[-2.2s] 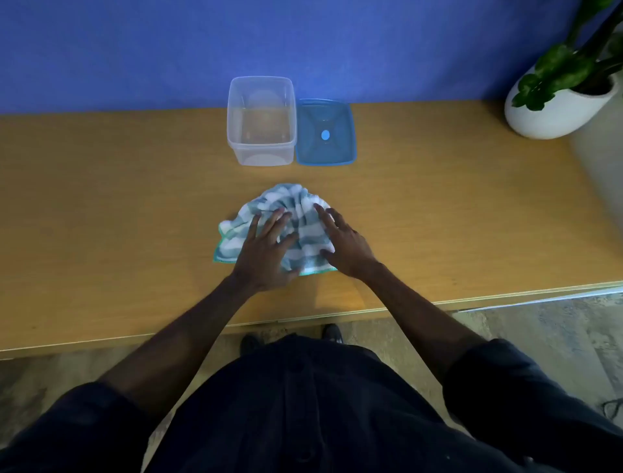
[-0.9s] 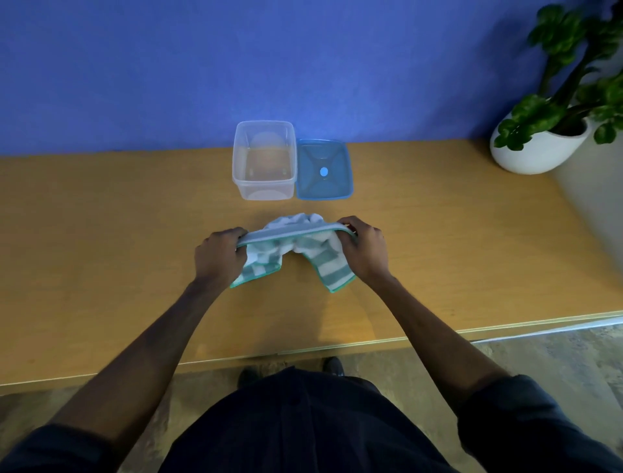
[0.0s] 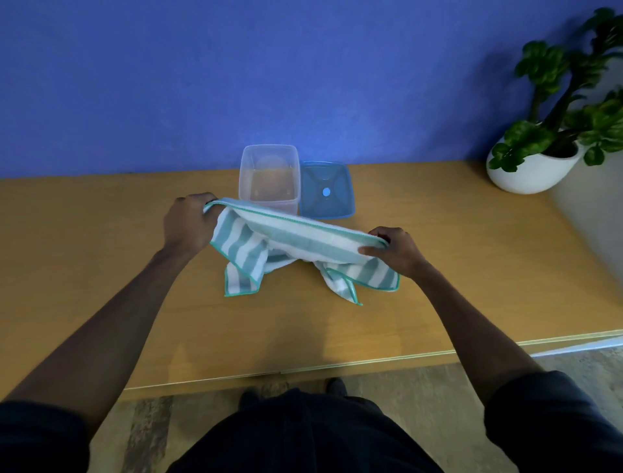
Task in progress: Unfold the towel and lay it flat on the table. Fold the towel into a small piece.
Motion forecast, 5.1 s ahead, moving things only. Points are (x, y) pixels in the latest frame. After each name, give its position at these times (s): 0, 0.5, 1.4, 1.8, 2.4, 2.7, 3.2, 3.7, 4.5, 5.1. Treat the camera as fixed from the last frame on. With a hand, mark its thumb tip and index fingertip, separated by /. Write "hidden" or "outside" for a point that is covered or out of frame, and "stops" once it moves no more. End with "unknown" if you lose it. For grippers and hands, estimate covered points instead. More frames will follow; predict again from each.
green and white striped towel: (297, 244) (305, 215) (309, 260) (312, 272) (313, 279) (314, 281) (311, 282) (310, 283) (309, 268) (310, 248)
left hand: (217, 207)/(219, 210) (211, 161)/(209, 162) (205, 312)/(219, 306) (212, 335)/(224, 330) (214, 285)/(221, 272) (232, 288)/(233, 268) (210, 287)/(215, 264) (273, 278)/(277, 256) (408, 246)/(383, 251) (393, 236)/(385, 229)
right hand: (361, 253)/(366, 246) (406, 191)/(407, 186) (405, 296)/(396, 287) (405, 316)/(395, 306) (399, 305)/(392, 289) (370, 308)/(369, 297) (374, 313)/(378, 296) (408, 301)/(426, 297) (406, 289)/(413, 271) (411, 290)/(410, 265)

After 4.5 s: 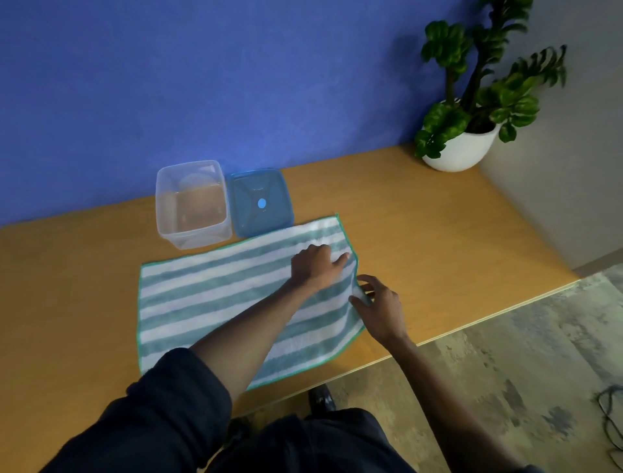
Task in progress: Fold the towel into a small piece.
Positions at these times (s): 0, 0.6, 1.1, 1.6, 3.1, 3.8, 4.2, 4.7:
green and white striped towel: (248, 297) (245, 275) (287, 301) (252, 309) (216, 311) (215, 310) (214, 314) (216, 320)
left hand: (348, 253)/(325, 260) (335, 242)/(327, 234) (338, 222)/(335, 217) (290, 212)/(290, 209) (155, 268)/(154, 269) (163, 282)/(152, 285) (176, 338)/(157, 343) (172, 383)/(166, 384)
right hand: (352, 299)/(357, 277) (355, 302)/(350, 276) (378, 288)/(375, 289) (315, 300)/(325, 307) (158, 399)/(161, 374) (142, 405)/(168, 388) (220, 354)/(227, 342) (269, 352)/(285, 332)

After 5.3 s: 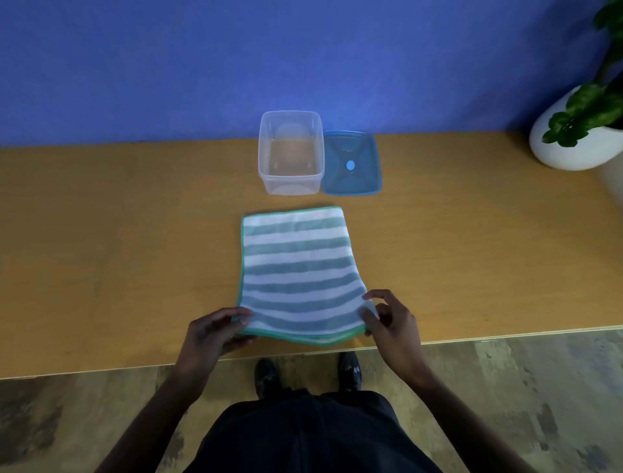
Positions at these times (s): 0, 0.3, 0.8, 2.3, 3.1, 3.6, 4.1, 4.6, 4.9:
green and white striped towel: (300, 275) (296, 257) (296, 244) (301, 249) (331, 181) (312, 265) (305, 292) (304, 299) (305, 311)
left hand: (243, 322)/(249, 313) (235, 306)/(241, 281) (244, 221)/(238, 234) (318, 222)/(354, 207) (298, 156)/(296, 148) (267, 307)/(282, 284) (284, 332)/(281, 310) (291, 334)/(285, 319) (290, 359)/(296, 312)
right hand: (363, 308)/(363, 299) (371, 288)/(359, 273) (353, 220)/(352, 221) (333, 233)/(338, 232) (365, 172)/(369, 164) (342, 309)/(335, 298) (340, 324)/(333, 311) (345, 338)/(331, 299) (354, 346)/(327, 309)

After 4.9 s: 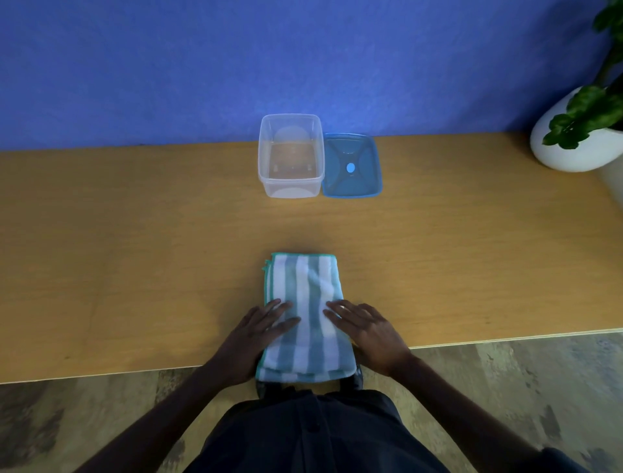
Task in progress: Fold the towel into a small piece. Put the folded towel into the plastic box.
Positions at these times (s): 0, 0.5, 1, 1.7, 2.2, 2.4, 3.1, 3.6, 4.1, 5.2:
green and white striped towel: (306, 315) (307, 319) (308, 288) (306, 282) (305, 284) (302, 288) (307, 218) (297, 143) (294, 130) (310, 250)
left hand: (291, 364)/(297, 316) (279, 355)/(295, 326) (286, 297)/(285, 299) (287, 287)/(268, 283) (281, 300)/(268, 328) (298, 308)/(280, 324) (299, 244)/(289, 223) (285, 161)/(281, 153) (285, 142)/(270, 142) (260, 150)/(257, 152)
right hand: (355, 350)/(328, 313) (349, 344)/(323, 318) (337, 290)/(341, 313) (332, 282)/(340, 242) (323, 280)/(331, 262) (322, 285)/(332, 272) (328, 224)/(317, 225) (312, 154)/(310, 156) (307, 139)/(312, 147) (323, 150)/(328, 154)

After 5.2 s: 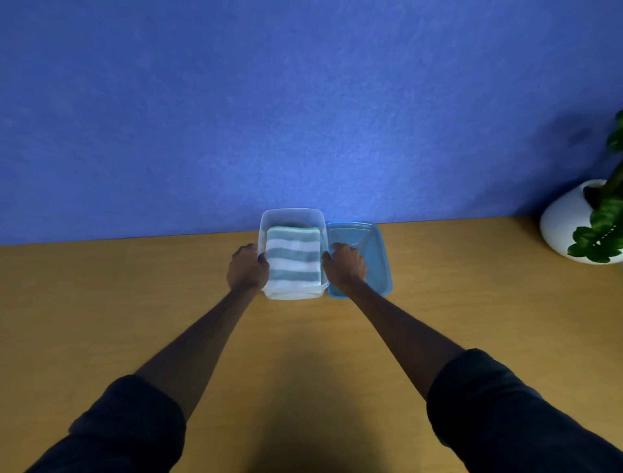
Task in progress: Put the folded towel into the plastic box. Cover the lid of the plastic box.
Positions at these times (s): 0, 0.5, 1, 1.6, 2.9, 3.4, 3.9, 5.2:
clear plastic box: (293, 255) (295, 275) (307, 327) (318, 366) (317, 373) stops
blue plastic lid: (362, 257) (362, 257) (362, 257) (362, 257) (355, 261) (360, 260) (373, 253) (348, 337)
left hand: (260, 254)/(257, 253) (256, 284)/(257, 290) (266, 339)/(264, 339) (277, 385)/(275, 376) (296, 278)/(293, 275) (311, 278)/(309, 273) (359, 282)/(348, 263) (312, 338)/(325, 323)
right hand: (328, 253)/(333, 253) (336, 275)/(338, 283) (352, 331)/(356, 337) (364, 373)/(365, 374) (395, 281)/(388, 276) (398, 269)/(396, 263) (408, 263)/(411, 252) (395, 341)/(402, 318)

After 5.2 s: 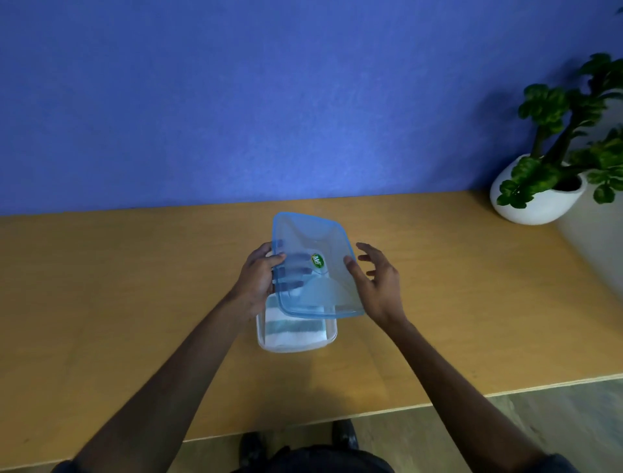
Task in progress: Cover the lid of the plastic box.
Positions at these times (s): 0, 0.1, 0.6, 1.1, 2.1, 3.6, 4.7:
clear plastic box: (296, 317) (296, 317) (296, 317) (296, 317) (296, 317) (296, 317) (299, 300)
blue plastic lid: (316, 265) (315, 271) (300, 290) (293, 296) (295, 295) stops
left hand: (284, 255)/(295, 244) (283, 263)/(294, 251) (270, 283)/(260, 265) (263, 291)/(254, 275) (263, 257)/(263, 258) (269, 258)/(270, 253) (268, 257)/(262, 258)
right hand: (350, 257)/(357, 243) (347, 264)/(349, 255) (328, 287)/(337, 272) (320, 290)/(328, 274) (323, 273)/(321, 271) (323, 256)/(328, 254) (323, 254)/(325, 256)

